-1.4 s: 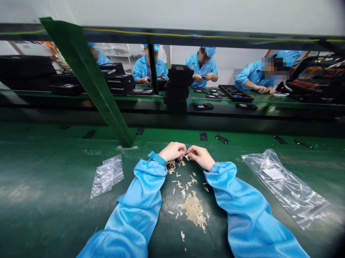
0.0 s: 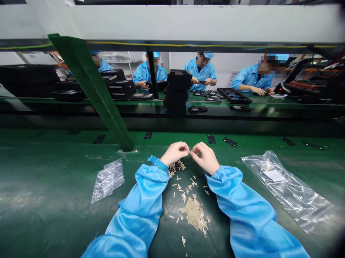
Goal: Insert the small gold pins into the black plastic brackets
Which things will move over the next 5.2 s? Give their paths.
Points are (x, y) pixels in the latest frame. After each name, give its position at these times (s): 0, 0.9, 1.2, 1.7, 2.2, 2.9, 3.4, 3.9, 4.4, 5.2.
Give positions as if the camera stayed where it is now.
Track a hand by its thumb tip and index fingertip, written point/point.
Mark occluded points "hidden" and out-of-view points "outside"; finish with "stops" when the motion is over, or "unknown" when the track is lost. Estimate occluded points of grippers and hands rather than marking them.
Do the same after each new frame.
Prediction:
black plastic bracket with cutouts: (148, 135) (148, 135) (148, 135) (148, 135) (148, 135) (148, 135) (165, 128) (175, 124) (206, 144) (205, 146)
small gold and black pin strip: (190, 151) (199, 152) (199, 152) (199, 155) (196, 153) (199, 156) (208, 150) (205, 151) (222, 150) (218, 152)
left hand: (187, 153)/(188, 154) (195, 156)/(197, 159) (195, 156)/(196, 159) (194, 155)/(193, 159) (192, 154)/(191, 157) (196, 153)/(194, 157) (172, 134)/(168, 132) (176, 129)/(179, 126) (207, 157)/(204, 161) (202, 160)/(198, 169)
right hand: (192, 152)/(193, 153) (201, 154)/(199, 156) (201, 154)/(200, 157) (204, 155)/(205, 159) (207, 154)/(204, 158) (205, 154)/(203, 159) (211, 151)/(212, 154) (207, 150)/(209, 154) (224, 151)/(229, 157) (221, 156)/(223, 160)

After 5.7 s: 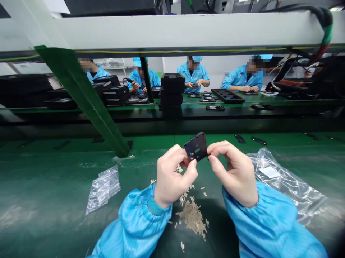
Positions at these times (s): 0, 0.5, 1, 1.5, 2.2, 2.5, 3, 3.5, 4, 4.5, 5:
black plastic bracket with cutouts: (196, 148) (198, 149) (200, 149) (202, 149) (203, 148) (204, 151) (204, 155) (214, 151) (215, 150) (212, 151) (205, 154)
small gold and black pin strip: (208, 156) (210, 160) (211, 158) (210, 159) (212, 162) (211, 170) (209, 176) (212, 178) (214, 175) (215, 171) hidden
left hand: (193, 160)/(190, 170) (193, 161)/(191, 169) (194, 163)/(191, 170) (195, 163)/(193, 171) (193, 162)/(193, 162) (193, 162)/(194, 159) (192, 165)/(188, 164) (198, 164)/(196, 162) (201, 164)/(199, 164) (203, 165)/(206, 163) (208, 166)/(209, 164)
right hand: (211, 156)/(212, 160) (211, 155)/(214, 161) (212, 158)/(215, 163) (212, 159)/(217, 165) (213, 163)/(217, 168) (213, 166)/(218, 173) (211, 173)/(217, 178) (210, 166)/(214, 171) (213, 163)/(215, 170) (217, 160)/(216, 168) (219, 161)/(214, 162)

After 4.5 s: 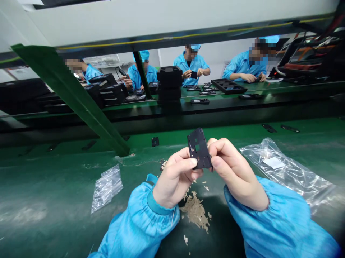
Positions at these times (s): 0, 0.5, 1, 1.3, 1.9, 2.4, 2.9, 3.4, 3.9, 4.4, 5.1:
black plastic bracket with cutouts: (199, 149) (198, 152) (194, 150) (192, 149) (192, 149) (198, 151) (207, 134) (209, 134) (235, 137) stops
left hand: (200, 161)/(203, 159) (205, 162)/(206, 160) (199, 160)/(201, 158) (195, 163)/(199, 158) (195, 161)/(198, 155) (199, 164)/(204, 159) (178, 158)/(179, 157) (177, 161)/(177, 161) (180, 157)/(178, 156) (180, 155)/(181, 157) (181, 156)/(180, 158)
right hand: (213, 156)/(213, 164) (216, 157)/(211, 158) (216, 156)/(210, 154) (213, 155)/(216, 171) (213, 151)/(207, 162) (210, 163)/(214, 165) (210, 140)/(211, 141) (209, 140)/(208, 138) (187, 161)/(184, 160) (185, 158)/(185, 159) (184, 157)/(186, 155)

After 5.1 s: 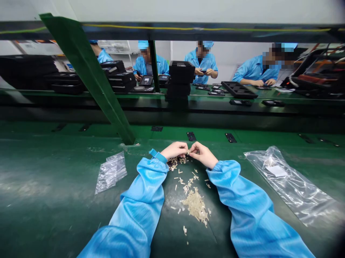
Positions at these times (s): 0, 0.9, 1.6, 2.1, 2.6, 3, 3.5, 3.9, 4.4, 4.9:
small gold and black pin strip: (188, 152) (188, 149) (189, 147) (191, 145) (195, 145) (197, 145) (198, 143) (204, 151) (200, 148) (202, 149)
left hand: (187, 152)/(186, 154) (186, 148)/(185, 148) (186, 148)/(186, 148) (188, 146)/(187, 147) (194, 146)/(193, 149) (195, 146)/(195, 149) (194, 145)/(194, 148) (202, 153)/(200, 156) (197, 149)/(195, 151) (200, 149)/(197, 149)
right hand: (189, 154)/(192, 152) (190, 155)/(191, 154) (190, 152)/(192, 151) (192, 149)/(193, 151) (198, 146)/(195, 149) (198, 146)/(197, 149) (208, 146)/(205, 150) (207, 151)/(209, 156) (211, 149)/(209, 154) (211, 153)/(204, 154)

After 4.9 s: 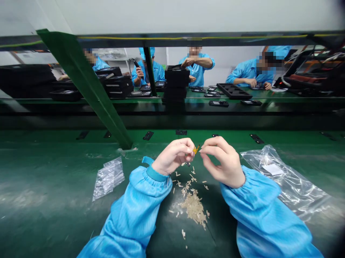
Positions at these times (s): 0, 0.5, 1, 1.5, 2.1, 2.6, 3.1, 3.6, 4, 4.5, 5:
black plastic bracket with cutouts: (181, 132) (181, 132) (191, 131) (211, 120) (224, 126) hidden hidden hidden hidden hidden hidden
small gold and black pin strip: (196, 150) (209, 143) (239, 132) (217, 137) (214, 143) (213, 145) (214, 147) (215, 148) (217, 148) (219, 154) (217, 160)
left hand: (193, 151)/(191, 151) (187, 135)/(189, 139) (190, 135)/(189, 132) (196, 131)/(198, 133) (204, 146)/(200, 152) (201, 145)/(198, 156) (203, 146)/(199, 156) (203, 145)/(197, 155) (204, 146)/(198, 156) (205, 144)/(202, 147) (204, 146)/(202, 147)
right hand: (205, 154)/(198, 155) (213, 143)/(210, 147) (243, 131)/(247, 134) (220, 137)/(222, 142) (218, 145)/(221, 150) (216, 146)/(219, 150) (216, 144)/(219, 150) (217, 145)/(220, 150) (218, 145)/(222, 150) (220, 150)/(226, 157) (218, 157)/(223, 161)

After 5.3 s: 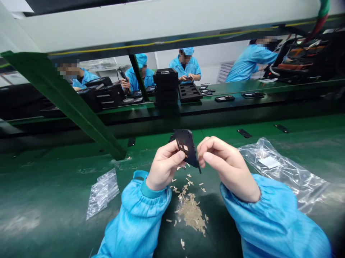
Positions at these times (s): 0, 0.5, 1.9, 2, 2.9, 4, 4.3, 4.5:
black plastic bracket with cutouts: (187, 147) (190, 149) (185, 151) (184, 151) (179, 149) (223, 132) (220, 134) (221, 135)
left hand: (187, 152)/(187, 153) (195, 153)/(198, 156) (195, 154)/(197, 162) (194, 154)/(196, 163) (191, 155)/(190, 160) (178, 161)/(180, 160) (180, 164)/(183, 161) (179, 164)/(181, 162)
right hand: (200, 152)/(203, 160) (203, 159)/(206, 167) (207, 159)/(202, 157) (207, 161)/(202, 156) (214, 165)/(203, 160) (220, 140)/(218, 139) (211, 142)/(210, 140) (191, 153)/(189, 154)

